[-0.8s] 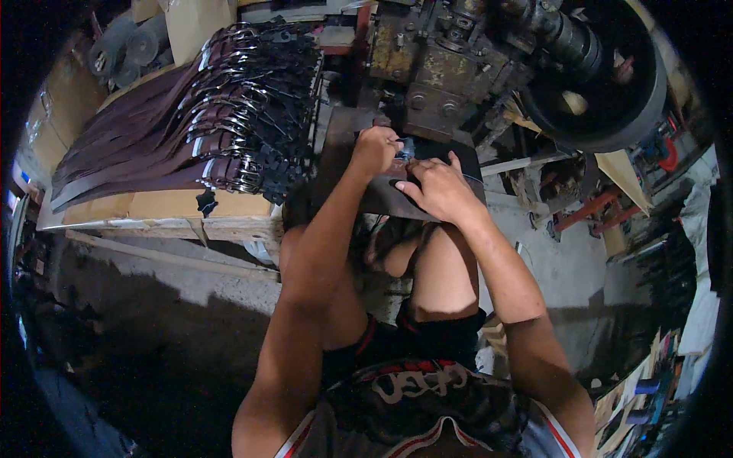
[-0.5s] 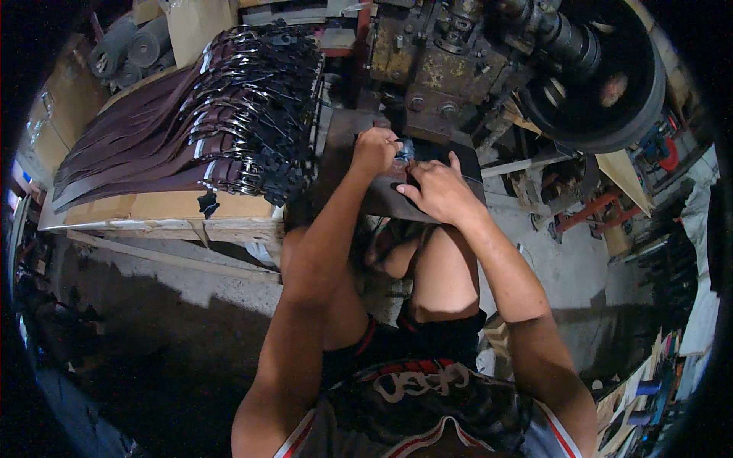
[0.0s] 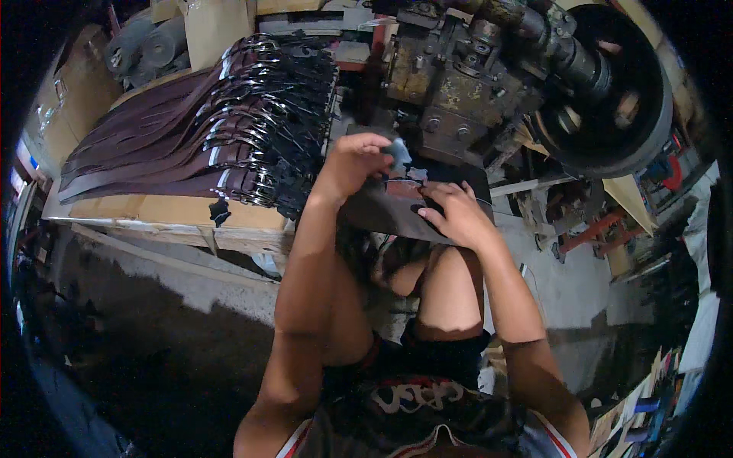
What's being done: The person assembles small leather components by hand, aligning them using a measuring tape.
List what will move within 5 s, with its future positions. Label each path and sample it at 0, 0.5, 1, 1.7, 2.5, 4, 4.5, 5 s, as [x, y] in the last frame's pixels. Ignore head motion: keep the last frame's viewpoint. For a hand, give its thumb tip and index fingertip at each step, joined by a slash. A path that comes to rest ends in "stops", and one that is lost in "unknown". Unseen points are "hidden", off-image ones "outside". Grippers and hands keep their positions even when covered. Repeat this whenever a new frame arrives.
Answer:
small black star-shaped leather piece: [397, 152] [448, 180] [453, 172] [454, 175] [468, 187] [466, 181] [460, 183] [462, 174]
left hand: [388, 155]/[390, 150] [437, 182]/[439, 172] [446, 186]/[448, 185] [444, 174]/[444, 181] [455, 181]/[457, 186] [451, 185]/[453, 180] [455, 191]/[458, 191] [447, 180]/[445, 178]
right hand: [426, 210]/[427, 189] [464, 187]/[468, 176] [467, 181]/[471, 172] [457, 190]/[458, 205] [476, 200]/[470, 210] [475, 195]/[487, 193] [464, 211]/[469, 206] [458, 243]/[465, 247]

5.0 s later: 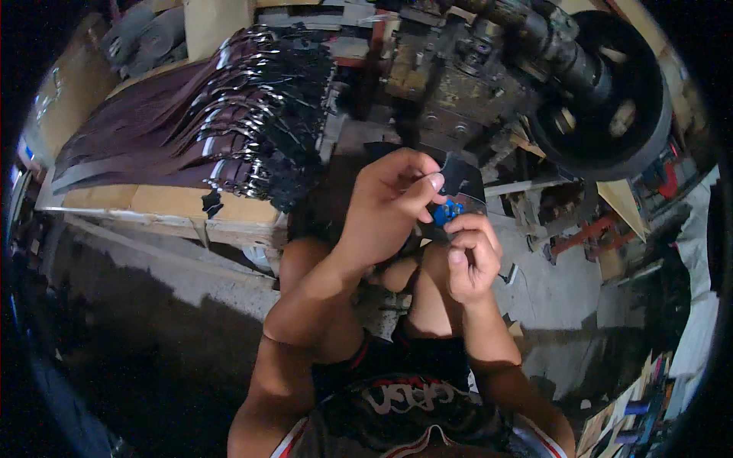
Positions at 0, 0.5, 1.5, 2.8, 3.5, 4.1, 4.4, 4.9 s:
small black star-shaped leather piece: [456, 174] [268, 200] [192, 201] stops
blue measuring tape: [447, 213] [447, 213] [447, 213] [458, 214] [461, 208] [450, 213] stops
left hand: [439, 179]/[437, 177] [252, 211]/[248, 192] [314, 218]/[311, 207] [443, 222]/[451, 203] [442, 215]/[448, 202] [430, 225]/[430, 205] [430, 214]/[428, 199] [434, 221]/[440, 202]
right hand: [449, 244]/[456, 248] [442, 275]/[446, 273] [461, 250]/[472, 240] [473, 216]/[450, 209] [465, 215]/[451, 206] [451, 219]/[440, 209] [452, 218]/[441, 206] [457, 222]/[442, 212]

